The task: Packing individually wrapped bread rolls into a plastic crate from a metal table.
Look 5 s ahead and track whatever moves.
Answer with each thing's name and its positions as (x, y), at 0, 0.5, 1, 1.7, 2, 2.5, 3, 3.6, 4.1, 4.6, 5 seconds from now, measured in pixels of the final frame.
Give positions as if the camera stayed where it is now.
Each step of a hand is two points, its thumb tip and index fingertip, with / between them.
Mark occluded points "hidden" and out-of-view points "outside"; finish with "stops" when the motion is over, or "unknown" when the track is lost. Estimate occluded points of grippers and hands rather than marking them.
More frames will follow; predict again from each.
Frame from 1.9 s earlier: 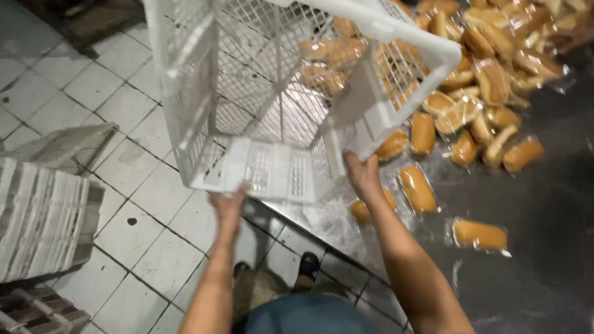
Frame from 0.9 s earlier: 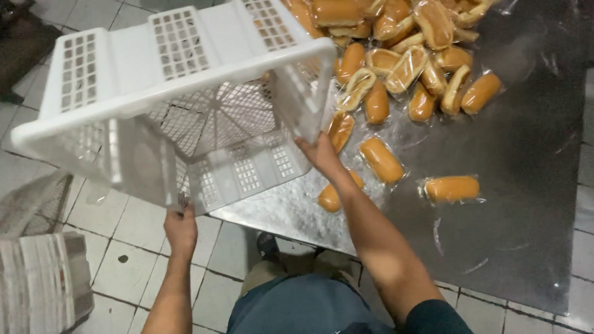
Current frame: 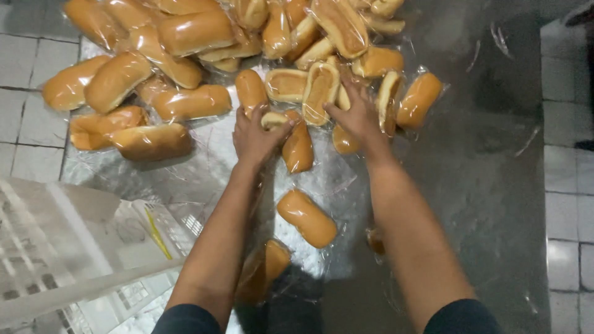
wrapped bread roll: (263, 271) (263, 271) (212, 331) (251, 277) (268, 258) (300, 261) (293, 273) outside (31, 310) (39, 316) (39, 316)
wrapped bread roll: (274, 120) (312, 240) (263, 284) (273, 297) (297, 278) (323, 273) (313, 275) (30, 332) (54, 300) (63, 302) (63, 302)
wrapped bread roll: (307, 218) (307, 218) (307, 218) (344, 257) (342, 266) (336, 289) (329, 288) (72, 314) (87, 289) (93, 284) (93, 284)
wrapped bread roll: (375, 241) (375, 241) (375, 241) (375, 241) (375, 241) (392, 236) (351, 286) (91, 296) (109, 273) (122, 267) (122, 267)
wrapped bread roll: (297, 146) (297, 146) (297, 146) (297, 146) (297, 146) (297, 146) (297, 146) (297, 146) (297, 146) (297, 146) (343, 193)
wrapped bread roll: (346, 135) (386, 175) stops
wrapped bread roll: (251, 91) (291, 179) stops
left hand: (295, 123)/(265, 105) (328, 236)/(311, 221) outside (278, 319)/(237, 289) (305, 298)/(261, 272) (362, 312)/(304, 269) (341, 313)/(295, 281) outside outside/(2, 314) outside (248, 249)/(231, 218)
right hand: (324, 107)/(342, 78) (372, 258)/(382, 231) (278, 326)/(254, 309) (339, 297)/(345, 262) (342, 298)/(364, 267) (409, 259)/(405, 228) (339, 316)/(354, 286) outside/(64, 296) (59, 310)/(79, 270) (158, 327)/(148, 311) (354, 222)/(362, 189)

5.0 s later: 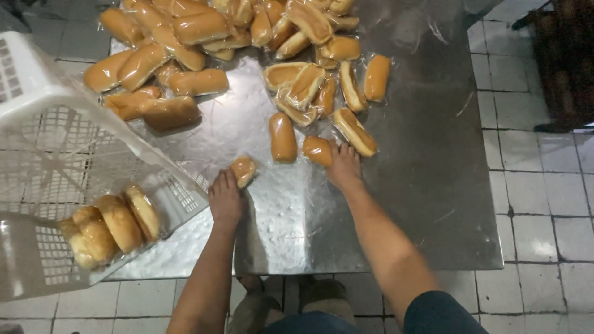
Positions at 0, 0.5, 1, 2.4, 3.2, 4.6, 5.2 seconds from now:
wrapped bread roll: (239, 173) (265, 189) (270, 186) (104, 204) (140, 198) stops
wrapped bread roll: (320, 151) (281, 192) (285, 188) (125, 195) (154, 188) stops
wrapped bread roll: (354, 132) (354, 132) (341, 164) (152, 192) (171, 178) stops
bunch of wrapped bread rolls: (302, 88) (302, 88) (302, 88) (302, 88) (302, 88) (316, 84) (334, 146)
heap of wrapped bread rolls: (158, 65) (158, 65) (158, 65) (158, 65) (158, 65) (158, 65) (176, 65)
left hand: (244, 197)/(229, 170) (295, 198)/(262, 191) (299, 192)/(265, 189) (139, 202)/(108, 208) (192, 214)/(181, 194) (298, 41)/(291, 38) (170, 31)/(136, 37)
right hand: (328, 167)/(333, 140) (310, 170)/(312, 159) (334, 176)/(359, 155) (147, 208)/(164, 178) (224, 216)/(223, 203) (330, 33)/(337, 21) (322, 44)/(323, 35)

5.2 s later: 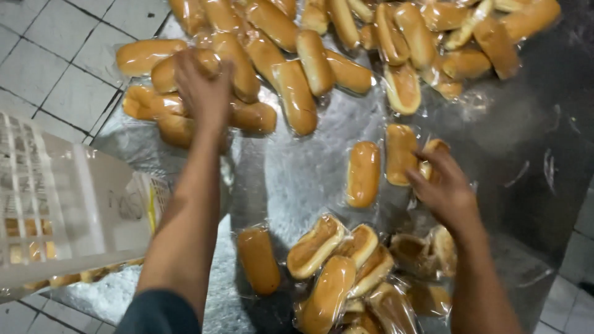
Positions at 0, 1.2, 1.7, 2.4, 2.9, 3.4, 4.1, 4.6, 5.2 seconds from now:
wrapped bread roll: (258, 260) (258, 260) (258, 260) (212, 286) (201, 317) (215, 311) (206, 297) (185, 289) (183, 299)
wrapped bread roll: hidden hidden hidden outside (217, 326) (233, 321) (230, 308) (204, 294) (206, 297)
wrapped bread roll: hidden hidden (314, 309) (314, 309) (314, 309) (263, 300) (277, 301) (224, 305) (223, 309)
wrapped bread roll: hidden hidden hidden hidden hidden outside outside outside (241, 332)
wrapped bread roll: hidden (311, 240) (313, 265) (318, 265) stops
heap of wrapped bread rolls: (227, 79) (322, 171) (321, 189) stops
left hand: (229, 61)/(185, 49) (293, 162)/(279, 145) (257, 209)/(247, 193) (205, 329)/(184, 293) outside/(194, 328) outside/(207, 307) outside/(192, 301) outside/(171, 294) outside/(174, 302)
right hand: (408, 172)/(415, 153) (344, 167)/(345, 147) (317, 287)/(320, 259) outside outside/(233, 314) outside/(285, 318) outside/(284, 323) outside outside/(261, 327)

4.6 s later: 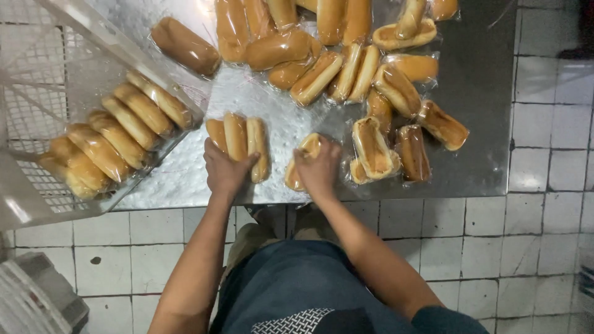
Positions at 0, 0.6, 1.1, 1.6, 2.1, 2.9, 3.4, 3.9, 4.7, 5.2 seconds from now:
wrapped bread roll: (217, 135) (220, 139) (154, 184) (0, 162) (33, 174) stops
wrapped bread roll: (236, 138) (238, 137) (166, 174) (28, 148) (56, 158) stops
wrapped bread roll: (257, 148) (258, 148) (199, 172) (67, 144) (86, 141) stops
wrapped bread roll: (304, 160) (279, 147) (207, 160) (69, 128) (108, 123) stops
wrapped bread roll: (373, 147) (373, 147) (373, 147) (373, 147) (373, 147) (279, 145) (255, 151) (262, 144) (261, 135) (265, 136)
wrapped bread roll: (362, 170) (362, 170) (362, 170) (362, 170) (362, 170) (370, 170) (310, 152) (298, 144) (283, 140) (288, 141)
wrapped bread roll: (413, 153) (413, 153) (413, 153) (413, 153) (413, 153) (413, 153) (413, 153) (413, 153) (413, 153) (391, 160)
left hand: (259, 155)/(208, 140) (257, 149)/(213, 140) (186, 197)/(139, 192) (58, 161)/outside (140, 181)/(107, 160) (308, 149)/(295, 141) (281, 158)/(265, 152) (276, 160)/(266, 153) (295, 149)/(267, 144) (304, 155)/(257, 133)
right hand: (294, 156)/(318, 139) (275, 150)/(292, 138) (191, 177)/(200, 145) (55, 151)/(50, 111) (221, 162)/(220, 135) (377, 181)/(370, 155) (308, 169)/(340, 145) (289, 164)/(312, 133) (297, 147)/(305, 131) (389, 169)/(391, 157)

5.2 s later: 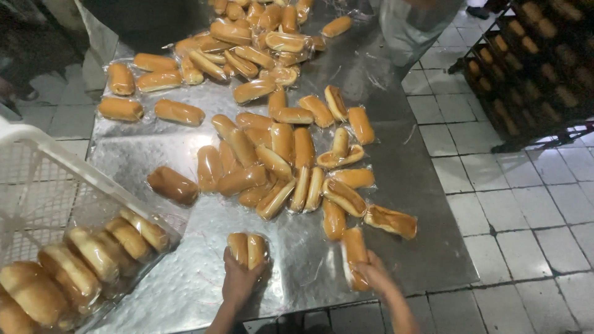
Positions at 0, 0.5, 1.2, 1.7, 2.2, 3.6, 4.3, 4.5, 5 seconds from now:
wrapped bread roll: (238, 250) (239, 250) (166, 278) (86, 235) (67, 234) hidden hidden hidden hidden
wrapped bread roll: (256, 251) (256, 252) (188, 275) (117, 229) (97, 229) (109, 236) (106, 227) stops
wrapped bread roll: (355, 258) (277, 243) (211, 269) (217, 271) (168, 258) (125, 212) (124, 220) (117, 210) (122, 214)
left hand: (266, 261)/(226, 247) (267, 262)/(231, 248) (197, 289)/(155, 282) (119, 231)/(71, 237) (107, 232)/(50, 237) (89, 247)/(77, 244) (91, 235)/(70, 221) (95, 231)/(73, 219) (145, 276)/(127, 261)
right hand: (352, 266)/(354, 255) (271, 268)/(290, 243) (210, 293)/(218, 253) (214, 284)/(221, 255) (164, 281)/(176, 239) (118, 242)/(128, 240) (135, 247)/(142, 226) (135, 233)/(138, 215) (230, 272)/(230, 262)

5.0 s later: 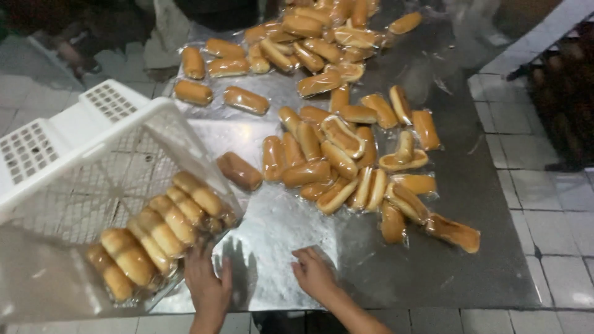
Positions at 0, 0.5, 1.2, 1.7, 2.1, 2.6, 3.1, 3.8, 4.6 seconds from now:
wrapped bread roll: (337, 195) (345, 192) (327, 225) (314, 233) (305, 228) (311, 227) (295, 240) (49, 258) (71, 252)
wrapped bread roll: (407, 203) (403, 204) (350, 237) (333, 242) (323, 235) (324, 229) (309, 241) (77, 243) (92, 239)
wrapped bread roll: (362, 187) (362, 187) (362, 187) (362, 189) (350, 220) (335, 236) (321, 239) (121, 225) (128, 232)
wrapped bread roll: (377, 189) (377, 189) (377, 189) (377, 189) (377, 189) (372, 189) (334, 232) (132, 209) (133, 215)
left hand: (225, 258)/(211, 242) (343, 220)/(334, 194) (345, 239)/(330, 238) (343, 249)/(310, 242) (331, 242)/(301, 235) (345, 241)/(305, 234) (326, 249)/(292, 242) (108, 254)/(42, 262) (106, 251)/(73, 238)
right hand: (294, 263)/(293, 254) (395, 217)/(414, 200) (340, 253)/(360, 226) (354, 217)/(366, 210) (352, 239)/(360, 222) (374, 203)/(384, 194) (326, 240)/(341, 220) (119, 242)/(137, 184) (127, 226)/(129, 204)

